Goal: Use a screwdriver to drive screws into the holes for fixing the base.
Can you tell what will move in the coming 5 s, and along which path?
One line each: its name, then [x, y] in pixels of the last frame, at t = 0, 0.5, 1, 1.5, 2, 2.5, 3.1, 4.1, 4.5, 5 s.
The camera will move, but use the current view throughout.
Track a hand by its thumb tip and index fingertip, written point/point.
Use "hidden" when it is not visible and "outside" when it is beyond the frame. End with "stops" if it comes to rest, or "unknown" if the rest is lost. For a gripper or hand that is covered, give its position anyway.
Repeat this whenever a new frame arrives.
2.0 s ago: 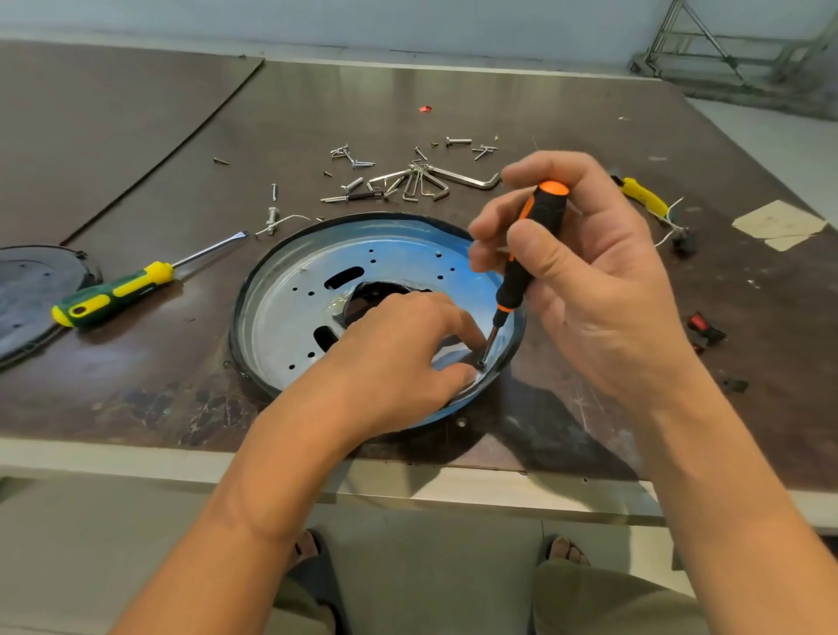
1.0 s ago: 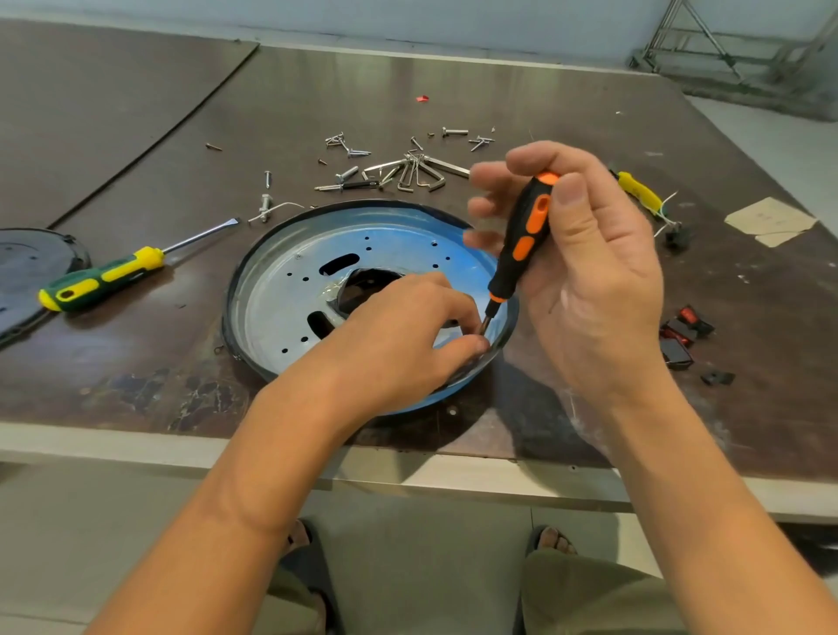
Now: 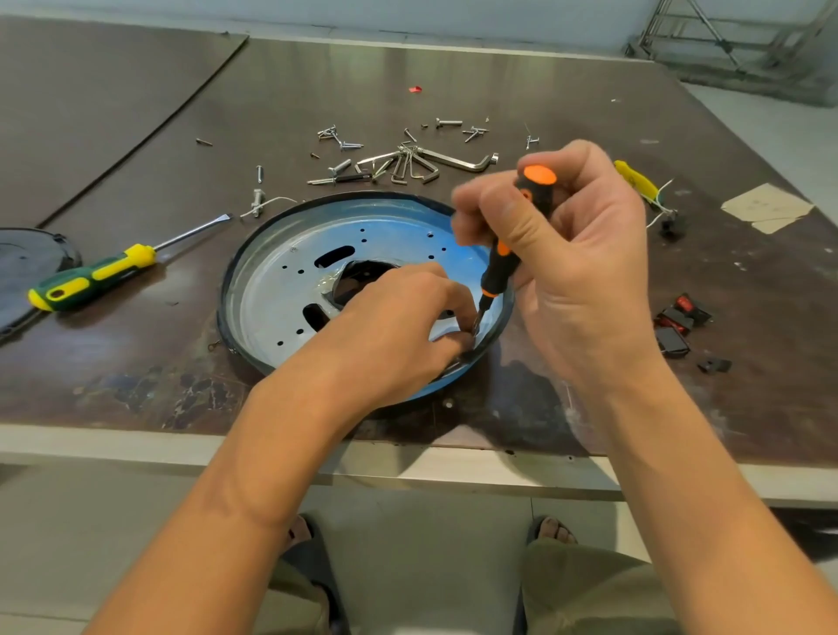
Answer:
orange and black screwdriver: [507, 249] [502, 253] [506, 244] [514, 247] [525, 255] [523, 242] [510, 251] [506, 251] [512, 249] [499, 248]
right hand: [483, 194]/[513, 182] [495, 185]/[496, 179] [538, 163]/[491, 162] [494, 193]/[505, 178] [512, 170]/[542, 190] [594, 137]/[525, 167] [483, 205]/[503, 179] [501, 181]/[512, 179] [497, 183]/[524, 175] [515, 175]/[497, 172]

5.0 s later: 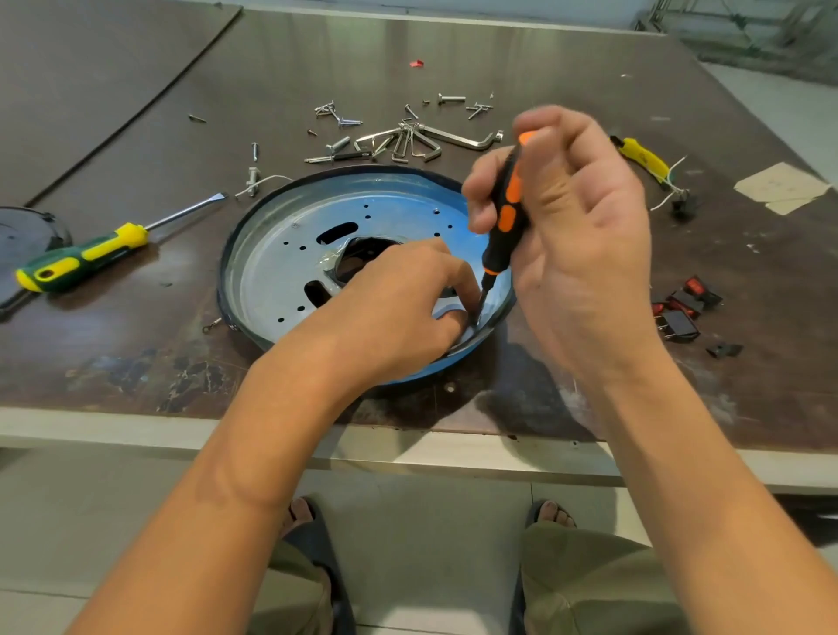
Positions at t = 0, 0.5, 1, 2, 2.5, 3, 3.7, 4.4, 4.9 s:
orange and black screwdriver: [505, 223] [515, 218] [511, 232] [539, 224] [661, 259] [581, 282] [573, 285] [638, 244] [632, 202]
round blue and black appliance base: [367, 275] [368, 276] [367, 275] [370, 274] [376, 273] [359, 277] [370, 279] [471, 163] [437, 161]
small silver screw: hidden hidden hidden hidden [571, 288] hidden hidden [594, 162] [632, 46]
left hand: [478, 307]/[490, 310] [474, 306]/[492, 310] [448, 305]/[487, 311] [452, 293]/[485, 295] [546, 291]/[509, 265] [481, 362]/[475, 326] [546, 324]/[505, 241] [507, 190]/[499, 47] [373, 107]/[374, 20]
right hand: [524, 143]/[505, 140] [552, 135]/[511, 128] [498, 153]/[518, 152] [551, 138]/[537, 147] [617, 200]/[621, 194] [547, 289]/[562, 289] [545, 297]/[557, 290] [598, 177]/[599, 170] [600, 101]/[597, 90]

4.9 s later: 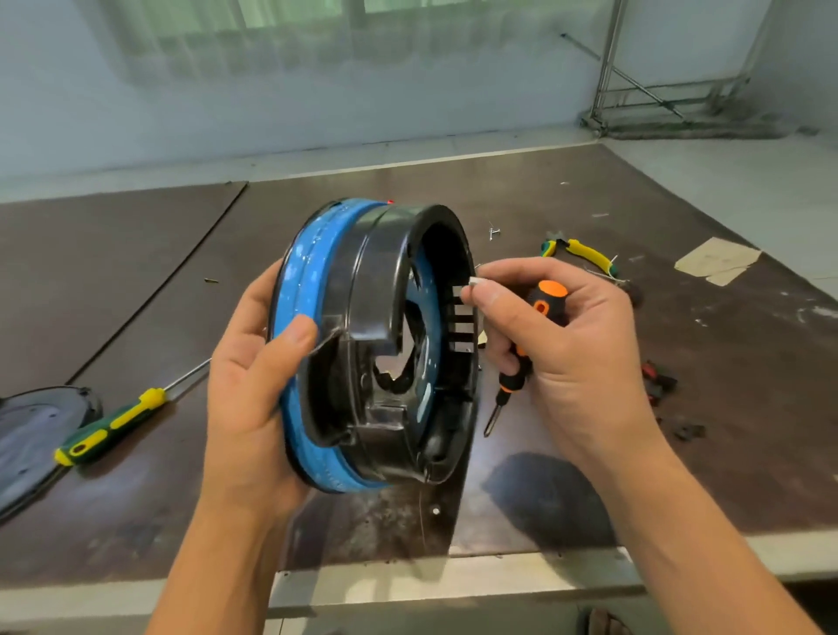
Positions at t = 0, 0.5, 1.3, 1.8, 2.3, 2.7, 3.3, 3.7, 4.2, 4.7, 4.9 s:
orange and black screwdriver: [522, 356] [531, 359] [536, 391] [554, 448] [567, 463] [518, 359] [508, 368] [546, 386] [502, 367] [499, 385] [498, 383]
round blue and black appliance base: [373, 344] [405, 338] [390, 321] [367, 393] [359, 409] [357, 411] stops
small silver screw: [473, 280] [484, 276] hidden hidden hidden hidden hidden [487, 348] [459, 377] hidden hidden
left hand: [316, 326]/[315, 259] [383, 347]/[366, 272] [419, 366]/[405, 295] [475, 436]/[485, 381] [477, 449]/[486, 401] [476, 450]/[477, 414] [480, 441]/[469, 419] [489, 434]/[467, 434] [487, 439]/[473, 425] [488, 442]/[474, 437] [505, 441]/[470, 441]
right hand: [481, 290]/[478, 282] [489, 286]/[486, 284] [484, 317]/[463, 324] [481, 394]/[482, 414] [484, 415]/[477, 431] [506, 366]/[485, 340] [495, 377]/[489, 353] [486, 357]/[475, 361] [463, 380]/[451, 367] [452, 391]/[455, 402] [455, 382]/[453, 394]

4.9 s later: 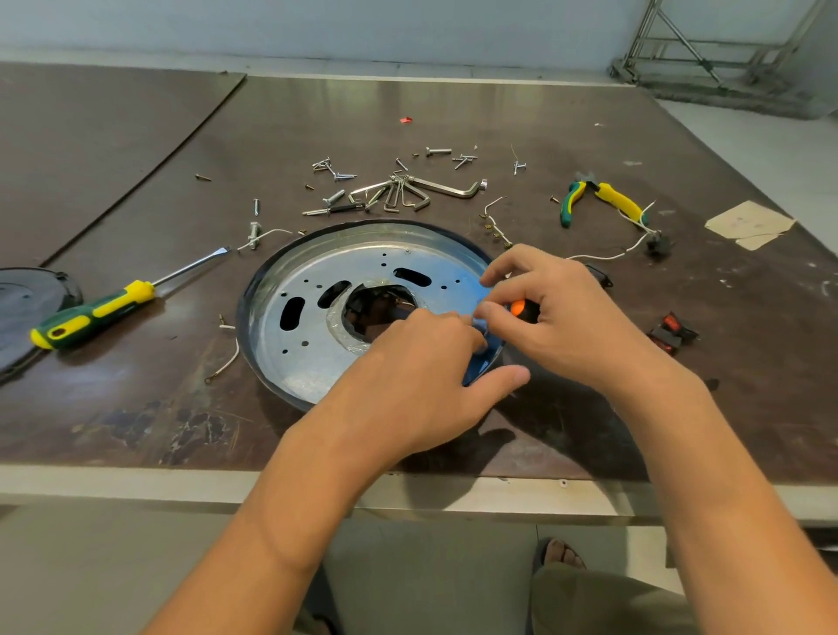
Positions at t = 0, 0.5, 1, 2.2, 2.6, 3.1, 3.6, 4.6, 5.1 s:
orange and black screwdriver: [526, 310] [540, 307] [541, 301] [539, 300] [540, 299] [551, 297] [598, 229] [516, 249] [509, 244]
left hand: [534, 365]/[489, 366] [466, 332]/[484, 318] [490, 313]/[501, 320] [493, 312]/[497, 315] [485, 300]/[486, 289] [475, 311]/[481, 322] [480, 336]/[493, 321] [481, 335]/[490, 317] [481, 335]/[486, 315]
right hand: [481, 304]/[475, 318] [494, 299]/[479, 302] [498, 290]/[494, 268] [499, 290]/[491, 265] [500, 288]/[492, 263] [501, 283]/[496, 268] [609, 196]/[626, 143] [527, 214]/[505, 184] [533, 185]/[498, 170]

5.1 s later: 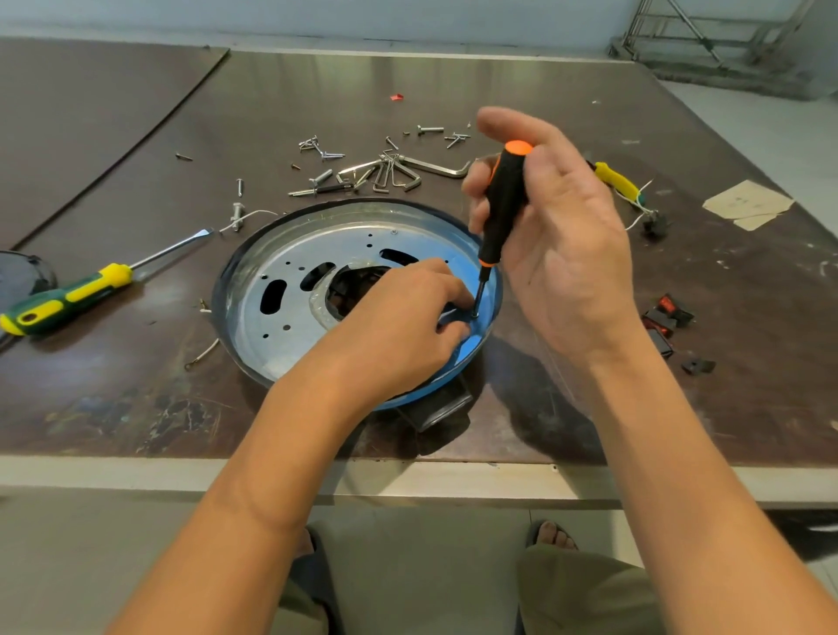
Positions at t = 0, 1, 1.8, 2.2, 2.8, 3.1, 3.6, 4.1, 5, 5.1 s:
orange and black screwdriver: [499, 220] [511, 224] [501, 229] [500, 230] [485, 241] [492, 242] [488, 245] [511, 224] [493, 227] [499, 235]
right hand: [523, 155]/[486, 139] [483, 185]/[517, 160] [485, 182]/[511, 166] [513, 175]/[497, 172] [483, 176]/[474, 171] [462, 195]/[499, 181] [465, 186]/[489, 170] [542, 159]/[512, 152] [496, 177]/[483, 158] [469, 195]/[501, 169]

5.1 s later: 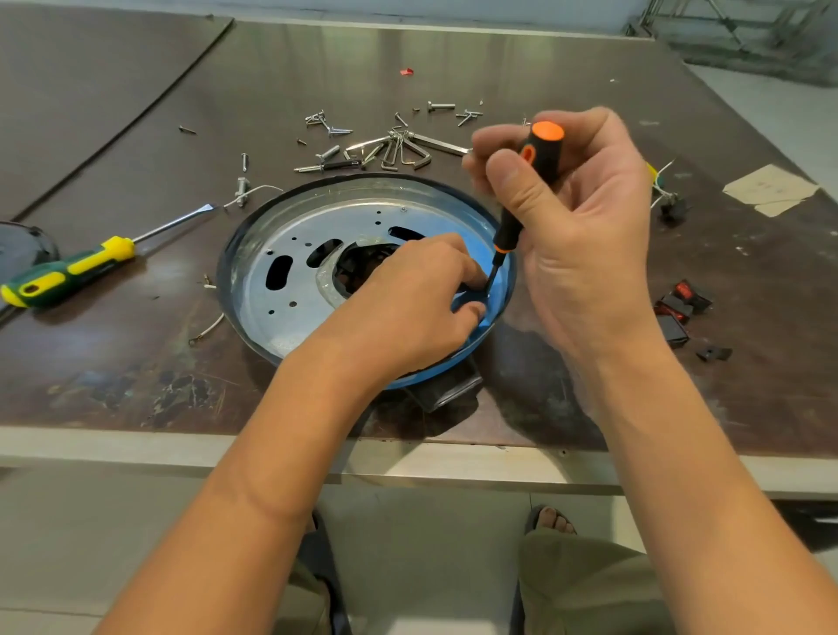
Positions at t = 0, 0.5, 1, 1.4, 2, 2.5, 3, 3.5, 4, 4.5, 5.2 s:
orange and black screwdriver: [517, 209] [512, 214] [525, 202] [507, 202] [527, 212] [522, 213] [522, 199] [512, 206] [518, 213] [526, 210] [540, 208]
left hand: [488, 294]/[491, 272] [489, 295]/[491, 277] [486, 291]/[492, 276] [485, 292]/[488, 279] [486, 291]/[492, 276] [486, 293]/[492, 276] [487, 293]/[493, 279] [488, 292]/[493, 275] [482, 314]/[479, 286] [481, 317]/[486, 286] [481, 320]/[488, 288]
right hand: [487, 165]/[522, 137] [505, 146]/[521, 135] [564, 131]/[517, 127] [545, 142]/[500, 125] [529, 134]/[543, 134] [528, 137]/[531, 136] [554, 131]/[523, 122] [524, 143]/[518, 134] [488, 155]/[523, 140] [513, 145]/[537, 136] [540, 140]/[555, 144]

